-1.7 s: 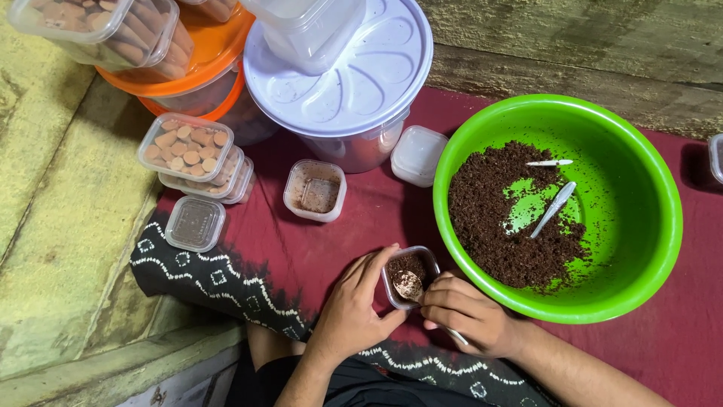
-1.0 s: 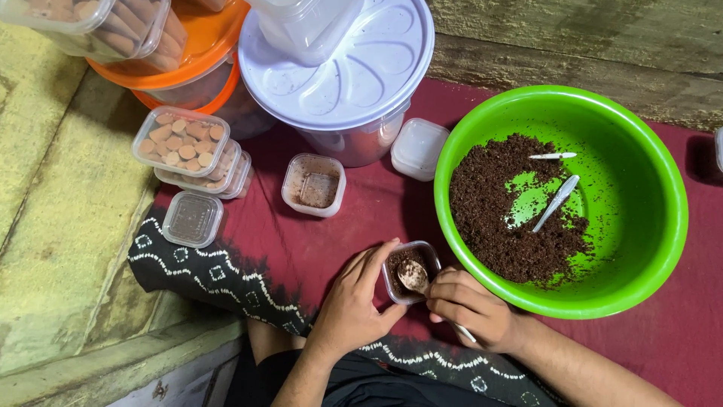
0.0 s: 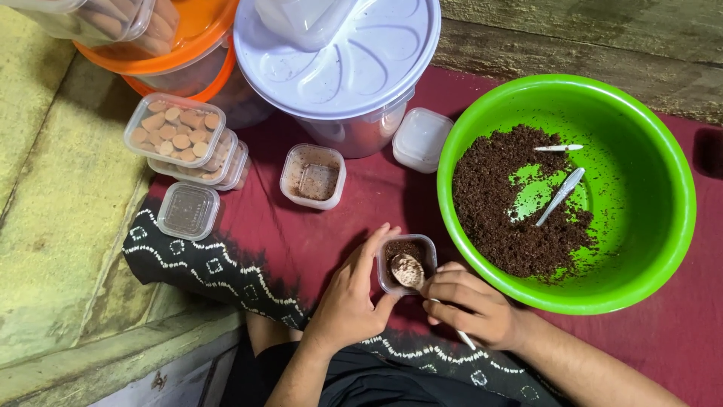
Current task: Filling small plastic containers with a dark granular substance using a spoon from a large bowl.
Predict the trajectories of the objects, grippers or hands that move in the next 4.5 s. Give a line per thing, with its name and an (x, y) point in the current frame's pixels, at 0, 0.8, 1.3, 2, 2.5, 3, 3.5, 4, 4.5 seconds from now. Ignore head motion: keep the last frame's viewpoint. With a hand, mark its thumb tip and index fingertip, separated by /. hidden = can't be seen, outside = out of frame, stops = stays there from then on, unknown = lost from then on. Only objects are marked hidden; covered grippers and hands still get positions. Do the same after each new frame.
right hand: (427, 321)/(424, 306) (426, 312)/(416, 297) (422, 312)/(417, 298) (424, 311)/(416, 297) (421, 312)/(415, 298) (424, 309)/(415, 294) (427, 312)/(418, 304) (428, 311)/(415, 303) (429, 311)/(422, 303)

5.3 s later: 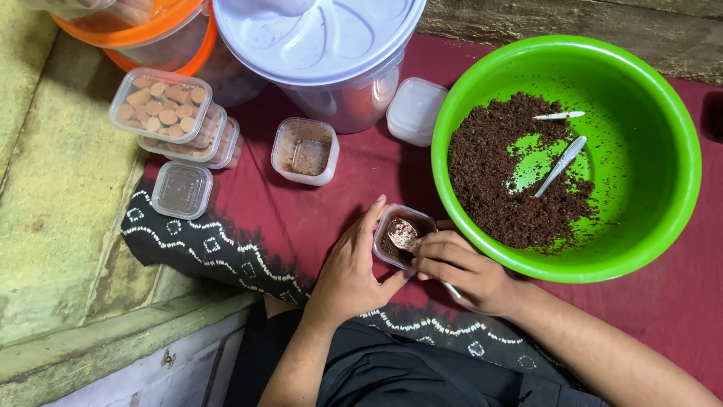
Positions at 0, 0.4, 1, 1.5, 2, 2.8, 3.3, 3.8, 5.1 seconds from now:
right hand: (419, 277)/(413, 272) (424, 284)/(416, 278) (426, 289)/(416, 275) (436, 292)/(416, 276) (432, 291)/(419, 274) (429, 286)/(418, 273) (448, 298)/(415, 277) (439, 292)/(415, 279) (437, 285)/(416, 268)

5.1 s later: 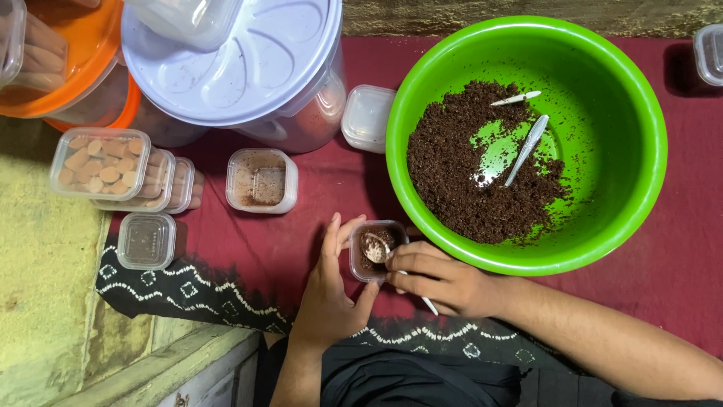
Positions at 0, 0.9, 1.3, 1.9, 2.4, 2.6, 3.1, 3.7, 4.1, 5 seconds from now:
small clear square plastic container: (378, 251) (380, 252) (379, 253) (380, 256) (361, 247) (410, 204) (472, 98) (454, 114) (457, 120) (467, 127)
white plastic spoon: (398, 269) (571, 139) (549, 152) (530, 162) (532, 128) (520, 142) (489, 169) (524, 138) (592, 91) (527, 118)
left hand: (374, 280)/(339, 215) (384, 280)/(337, 217) (385, 280)/(336, 216) (385, 283)/(336, 218) (382, 280)/(307, 212) (426, 243)/(363, 157) (477, 135)/(442, 46) (461, 151)/(415, 65) (460, 158)/(414, 68) (468, 169)/(424, 73)
right hand: (412, 297)/(391, 281) (583, 149)/(579, 141) (551, 148)/(551, 146) (531, 156)/(532, 156) (539, 119)/(536, 122) (525, 139)/(519, 139) (525, 177)/(507, 167) (574, 142)/(543, 136) (654, 113)/(637, 89) (587, 136)/(563, 118)

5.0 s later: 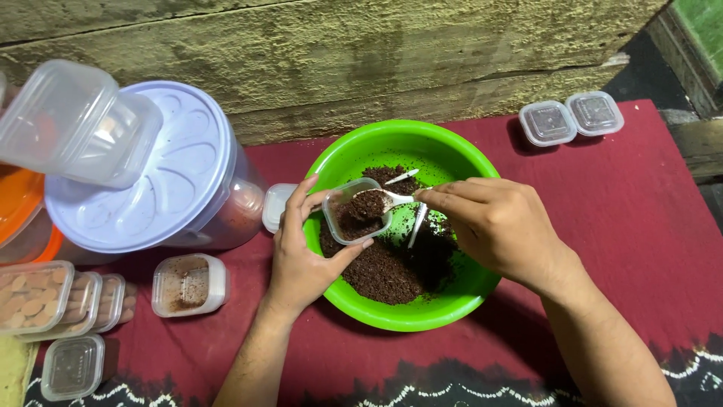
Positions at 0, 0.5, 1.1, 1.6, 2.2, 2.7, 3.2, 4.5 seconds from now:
small clear square plastic container: (357, 211) (359, 215) (365, 221) (370, 225) (344, 330) (315, 349) (327, 340) (327, 341)
white plastic spoon: (398, 199) (391, 201) (389, 223) (396, 225) (363, 311) (325, 381) (341, 379) (341, 363)
left hand: (368, 243)/(313, 177) (371, 247)/(315, 177) (373, 255)/(320, 180) (375, 261)/(324, 180) (359, 351)/(281, 304) (331, 371)/(264, 329) (332, 367)/(298, 310) (330, 365)/(306, 315)
right hand: (443, 206)/(421, 196) (445, 204)/(414, 200) (445, 221)/(414, 219) (462, 221)/(429, 226) (429, 313)/(390, 301) outside/(330, 399) outside/(340, 400) (340, 399)/(338, 383)

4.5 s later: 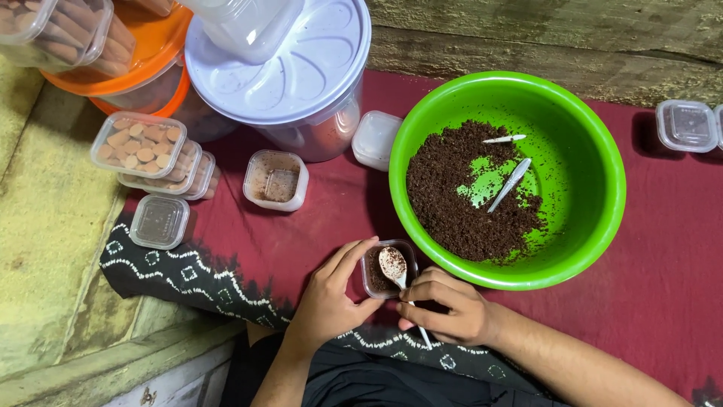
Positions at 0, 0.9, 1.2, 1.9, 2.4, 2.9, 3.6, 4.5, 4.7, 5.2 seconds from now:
right hand: (397, 321)/(398, 307) (395, 322)/(397, 307) (401, 327)/(402, 311) (400, 328)/(396, 313) (403, 321)/(398, 309) (408, 319)/(398, 307) (407, 320)/(399, 308) (405, 314)/(398, 300) (414, 314)/(398, 298) (407, 319)/(398, 305)

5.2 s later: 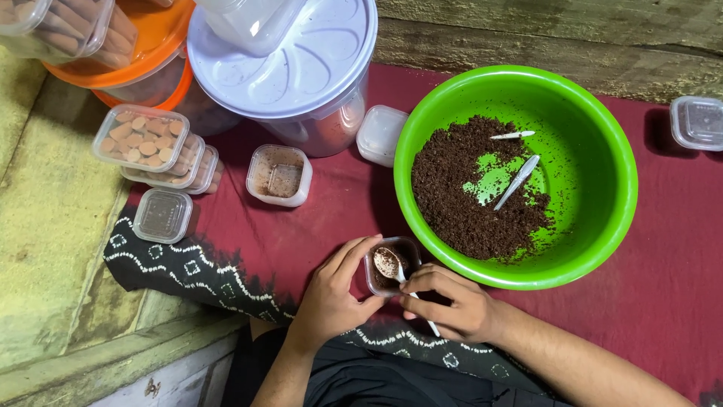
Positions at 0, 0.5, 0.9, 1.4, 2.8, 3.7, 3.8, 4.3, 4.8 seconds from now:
white plastic spoon: (406, 286) (409, 289) (476, 242) (529, 196) (483, 203) (494, 199) (496, 200) (483, 208) (485, 206)
left hand: (384, 290)/(381, 237) (383, 291)/(381, 238) (398, 289)/(381, 239) (396, 290)/(380, 239) (391, 291)/(379, 238) (390, 293)/(374, 240) (389, 292)/(373, 239) (386, 292)/(370, 238) (381, 283)/(370, 227)
right hand: (411, 317)/(401, 302) (415, 324)/(402, 305) (516, 286)/(492, 288) (534, 198)/(538, 195) (500, 208)/(512, 207) (513, 200)/(522, 204) (512, 199)/(528, 204) (508, 203)/(517, 206) (520, 201)/(523, 207)

